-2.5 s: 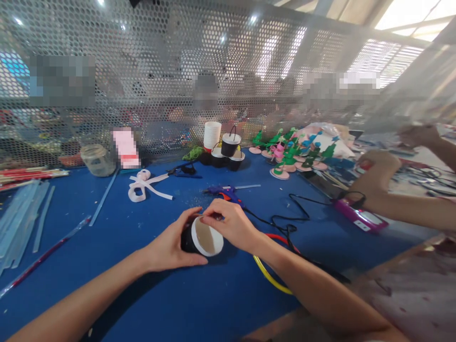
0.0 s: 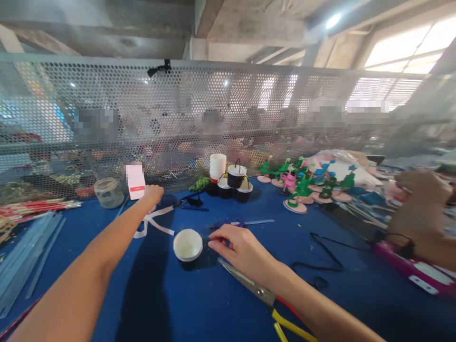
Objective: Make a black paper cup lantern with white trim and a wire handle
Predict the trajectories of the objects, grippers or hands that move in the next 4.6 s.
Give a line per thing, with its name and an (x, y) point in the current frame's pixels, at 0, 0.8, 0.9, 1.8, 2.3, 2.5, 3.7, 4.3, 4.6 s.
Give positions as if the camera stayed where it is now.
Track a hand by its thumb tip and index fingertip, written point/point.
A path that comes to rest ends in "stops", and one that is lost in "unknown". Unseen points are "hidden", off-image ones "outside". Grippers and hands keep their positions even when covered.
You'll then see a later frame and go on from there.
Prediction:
thin metal wire: hidden hidden hidden (163, 247) outside (205, 329) (195, 323) (191, 315) (193, 294)
left hand: (165, 196)/(164, 191) (134, 217)/(127, 221) (131, 214)/(124, 217) (105, 217)/(101, 218) (177, 265)/(173, 266) (189, 278)/(185, 282) (197, 283)/(187, 286) (193, 283)/(184, 289) (194, 283)/(187, 291)
right hand: (211, 243)/(208, 242) (238, 182)/(231, 183) (242, 185)/(243, 195) (222, 273)/(216, 258) (203, 271)/(199, 274) (192, 291)/(190, 300) (181, 300)/(193, 293) (191, 290)/(188, 307) (191, 291)/(189, 309)

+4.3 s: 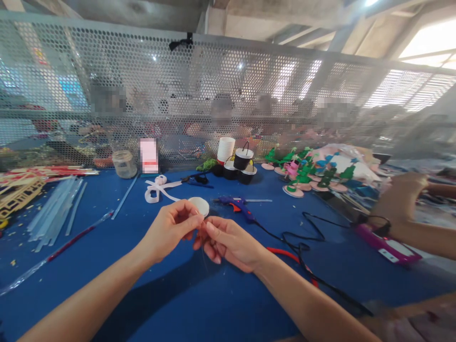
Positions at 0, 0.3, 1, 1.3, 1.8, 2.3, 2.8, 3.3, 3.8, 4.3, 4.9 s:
thin metal wire: (203, 237) (205, 225) (207, 224) (205, 222) (206, 221) (204, 221) (200, 225) (201, 225) (196, 225) (194, 225) (192, 225)
left hand: (206, 218)/(198, 223) (206, 217)/(200, 223) (207, 219)/(199, 224) (206, 217)/(200, 222) (207, 216)/(201, 220) (204, 213)/(199, 218) (201, 211)/(195, 215) (203, 213)/(196, 216) (193, 203)/(187, 208) (186, 197)/(180, 201) (180, 192)/(174, 196)
right hand: (204, 221)/(200, 235) (204, 222)/(201, 235) (203, 224)/(205, 236) (204, 222)/(205, 235) (205, 218)/(202, 234) (207, 220)/(202, 233) (202, 223)/(200, 237) (201, 226)/(202, 238) (201, 227)/(195, 240) (199, 231)/(197, 243) (199, 234)/(202, 246)

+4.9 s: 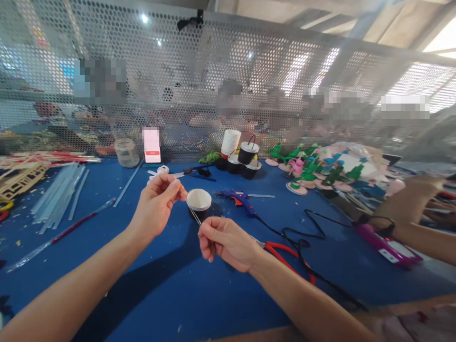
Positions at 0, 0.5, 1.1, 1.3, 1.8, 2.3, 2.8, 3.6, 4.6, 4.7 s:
thin metal wire: (195, 215) (190, 211) (192, 214) (193, 214) (198, 224) hidden hidden hidden hidden hidden
dark-handled pliers: (195, 170) (195, 170) (195, 170) (195, 170) (195, 170) (195, 170) (202, 171) (230, 175) (230, 212) (229, 214)
left hand: (183, 181)/(177, 185) (174, 174)/(168, 177) (176, 177)/(171, 181) (176, 175)/(170, 180) (188, 200)/(191, 184) (189, 208)/(191, 218) (182, 201)/(182, 213) (200, 203)/(199, 201) (207, 211)/(214, 219) (208, 211)/(214, 223)
right hand: (201, 224)/(204, 236) (203, 216)/(194, 237) (201, 227)/(202, 237) (200, 225)/(203, 237) (201, 231)/(207, 239) (199, 172)/(198, 177) unknown

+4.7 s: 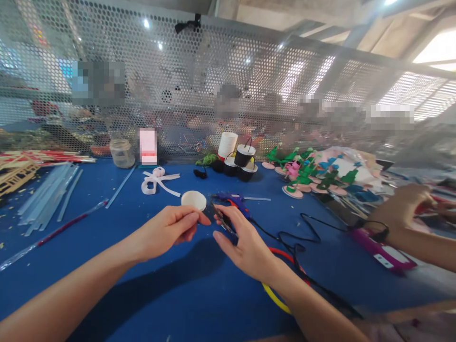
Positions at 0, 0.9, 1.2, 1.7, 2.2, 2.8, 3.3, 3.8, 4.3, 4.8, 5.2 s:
dark-handled pliers: (222, 218) (216, 224) (217, 225) (219, 224) (219, 223) (219, 223) (221, 224) (218, 221) (219, 221) (218, 221) (213, 223)
left hand: (201, 214)/(207, 227) (204, 228)/(195, 241) (206, 226)/(199, 241) (206, 223)/(201, 238) (206, 221)/(201, 237) (206, 222)/(204, 237) (207, 220)/(203, 231) (206, 220)/(203, 227) (207, 221)/(199, 228) (207, 220)/(200, 228) (205, 218)/(195, 223)
right hand: (217, 232)/(212, 208) (217, 239)/(209, 215) (217, 238)/(209, 217) (218, 235)/(209, 221) (215, 236)/(211, 221) (213, 237)/(211, 222) (213, 235)/(212, 223) (211, 236)/(213, 216) (211, 236)/(213, 220) (209, 237)/(213, 222) (208, 238)/(210, 220)

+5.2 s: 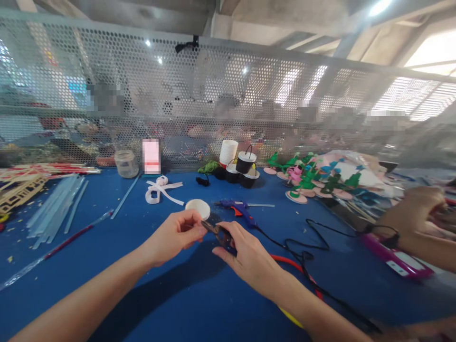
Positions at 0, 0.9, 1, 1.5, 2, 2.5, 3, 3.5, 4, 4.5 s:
thin metal wire: hidden (167, 263) (167, 269) (182, 271) (194, 274) (195, 279) (192, 272) (135, 254) (174, 286) (132, 248)
left hand: (211, 228)/(201, 233) (200, 235)/(197, 242) (199, 239)/(194, 244) (204, 242)/(193, 242) (203, 238)/(194, 239) (203, 232)/(199, 237) (203, 234)/(195, 238) (192, 223)/(192, 231) (204, 240)/(197, 246) (203, 230)/(197, 238)
right hand: (215, 247)/(215, 229) (210, 246)/(207, 231) (209, 249)/(207, 233) (211, 250)/(209, 235) (209, 249)/(208, 239) (209, 247)/(209, 237) (211, 248)/(210, 234) (206, 241)/(204, 234) (209, 246)/(208, 234) (209, 243)/(208, 233)

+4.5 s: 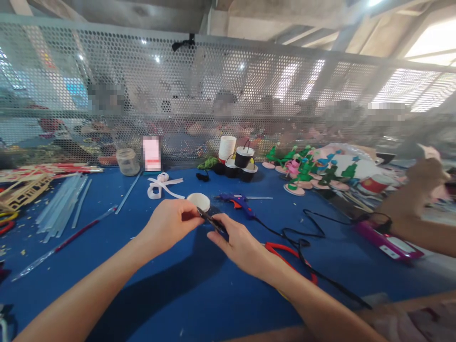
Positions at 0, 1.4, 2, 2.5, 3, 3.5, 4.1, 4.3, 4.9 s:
thin metal wire: (137, 237) (166, 258) hidden hidden hidden (166, 263) (174, 221) (175, 228) hidden
left hand: (202, 219)/(197, 227) (200, 221)/(204, 227) (202, 209)/(202, 213) (201, 208)/(199, 221) (203, 214)/(200, 217) (203, 231)/(202, 235) (186, 213)/(200, 214) (184, 203)/(192, 213) (206, 214)/(201, 221)

